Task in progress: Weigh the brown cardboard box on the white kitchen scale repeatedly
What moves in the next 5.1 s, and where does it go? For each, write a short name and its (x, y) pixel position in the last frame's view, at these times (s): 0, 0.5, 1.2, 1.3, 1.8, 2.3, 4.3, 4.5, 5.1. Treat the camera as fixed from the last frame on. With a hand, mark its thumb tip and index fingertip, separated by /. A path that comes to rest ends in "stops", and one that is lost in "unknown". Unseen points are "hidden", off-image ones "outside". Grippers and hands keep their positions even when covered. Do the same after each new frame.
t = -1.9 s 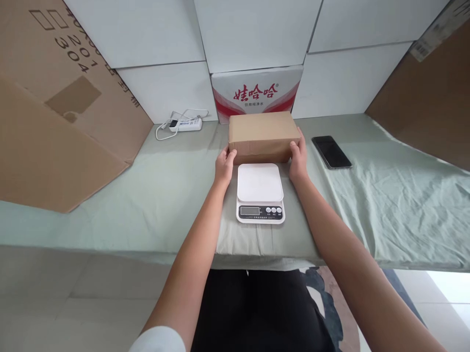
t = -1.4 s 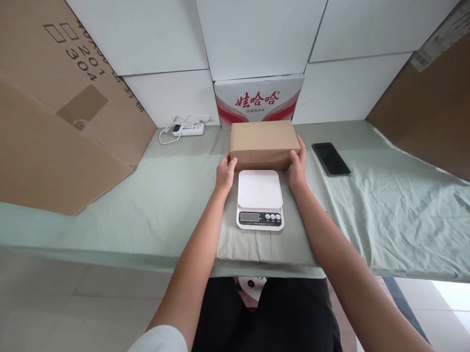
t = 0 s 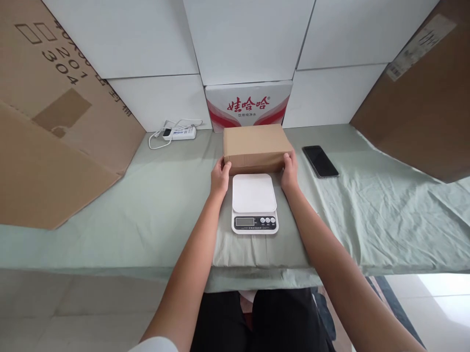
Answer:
small brown cardboard box: (256, 149) (257, 148) (256, 146) (257, 142) (263, 177) (263, 177) (256, 148) (255, 148) (258, 145)
left hand: (229, 162)/(231, 156) (229, 161)/(230, 156) (225, 156)/(227, 156) (223, 157)/(224, 156) (222, 199)/(222, 191) (217, 199)/(216, 177) (217, 157)/(226, 157) (219, 155)/(228, 162) (215, 165)/(224, 158)
right hand: (285, 153)/(280, 143) (284, 152)/(279, 144) (284, 154)/(280, 141) (284, 157)/(282, 140) (295, 199)/(297, 175) (296, 200)/(297, 174) (285, 154)/(284, 144) (283, 155)/(281, 145) (288, 166)/(288, 141)

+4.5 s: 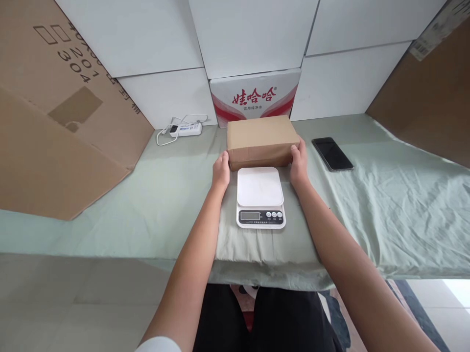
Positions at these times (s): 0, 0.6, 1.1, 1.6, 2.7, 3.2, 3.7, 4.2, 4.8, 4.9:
small brown cardboard box: (261, 141) (264, 136) (271, 166) (269, 167) (262, 139) stops
left hand: (224, 148)/(233, 156) (219, 157)/(229, 151) (222, 187)/(234, 181) (219, 189)/(227, 171) (226, 151)/(230, 149) (218, 149)/(223, 146) (209, 149)/(214, 141) (223, 150)/(233, 147) stops
right hand: (291, 146)/(288, 137) (296, 156)/(296, 131) (308, 189)/(309, 162) (310, 188)/(311, 162) (287, 148)/(288, 134) (293, 144)/(296, 134) (298, 144)/(299, 132) (289, 146)/(291, 132) (284, 149)/(288, 135) (283, 149)/(286, 137)

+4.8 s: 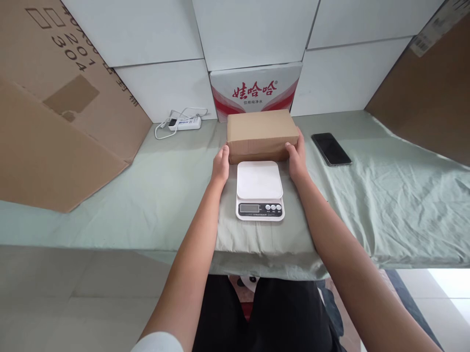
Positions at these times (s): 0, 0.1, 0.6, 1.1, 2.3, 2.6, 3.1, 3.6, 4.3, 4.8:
small brown cardboard box: (261, 135) (262, 135) (263, 131) (270, 159) (264, 122) (260, 130) (260, 134) (259, 135) (261, 125) (271, 161)
left hand: (225, 143)/(234, 144) (226, 143)/(235, 144) (226, 154)/(230, 141) (225, 188)/(232, 168) (223, 140)/(228, 131) (225, 142)/(228, 137) (224, 142)/(227, 139) (210, 140)/(214, 136) (224, 146)/(229, 136) (225, 184)/(234, 169)
right hand: (284, 143)/(288, 130) (283, 143)/(286, 131) (288, 149)/(300, 123) (302, 178)/(309, 150) (299, 137)/(305, 109) (291, 140)/(293, 118) (290, 139)/(293, 121) (299, 138)/(302, 123) (291, 141)/(291, 120) (306, 179)/(306, 154)

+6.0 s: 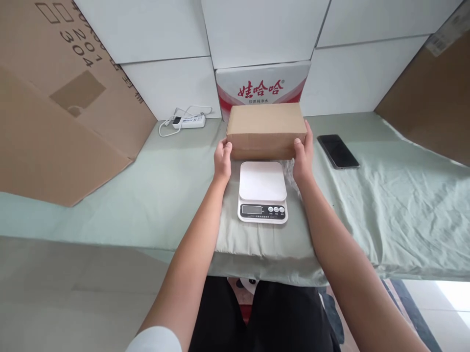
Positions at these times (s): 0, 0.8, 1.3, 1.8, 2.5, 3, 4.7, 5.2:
small brown cardboard box: (266, 131) (268, 135) (268, 136) (269, 133) (273, 153) (272, 162) (264, 134) (263, 135)
left hand: (229, 141)/(232, 139) (234, 142)/(234, 142) (231, 143)/(234, 142) (237, 144)/(242, 141) (233, 179)/(234, 162) (230, 186)/(230, 164) (236, 146)/(233, 142) (236, 147)/(233, 143)
right hand: (296, 140)/(300, 120) (298, 139)/(303, 124) (304, 139)/(303, 126) (298, 139)/(294, 129) (304, 175)/(311, 148) (307, 184)/(315, 155) (292, 141)/(297, 122) (292, 140)/(295, 125)

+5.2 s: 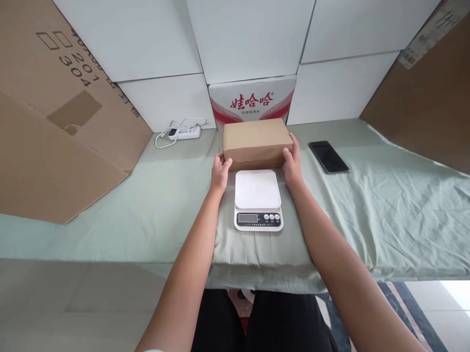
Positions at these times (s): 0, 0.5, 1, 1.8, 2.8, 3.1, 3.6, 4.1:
small brown cardboard box: (256, 144) (257, 145) (257, 145) (258, 144) (266, 170) stops
left hand: (230, 156)/(228, 152) (223, 154)/(217, 148) (220, 151)/(223, 149) (224, 152)/(230, 151) (224, 196)/(229, 175) stops

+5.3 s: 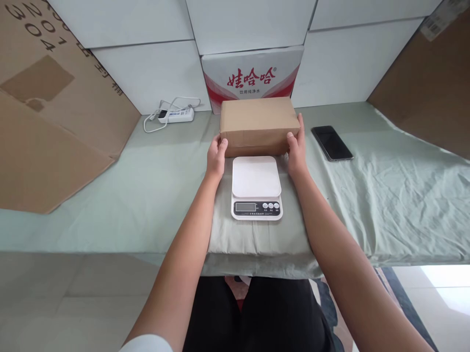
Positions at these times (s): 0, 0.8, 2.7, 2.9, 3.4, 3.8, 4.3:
small brown cardboard box: (258, 126) (258, 128) (258, 128) (260, 117) (263, 151) (264, 155) (262, 113)
left hand: (225, 138)/(228, 135) (187, 134)/(187, 128) (223, 137)/(230, 134) (222, 143)/(225, 128) (219, 180)/(226, 164) (216, 182)/(216, 158) (216, 134)/(221, 122)
right hand: (286, 132)/(290, 114) (312, 128)/(323, 112) (288, 132)/(289, 116) (293, 135)/(297, 107) (297, 172)/(307, 142) (308, 173)/(314, 145) (293, 129)/(305, 99)

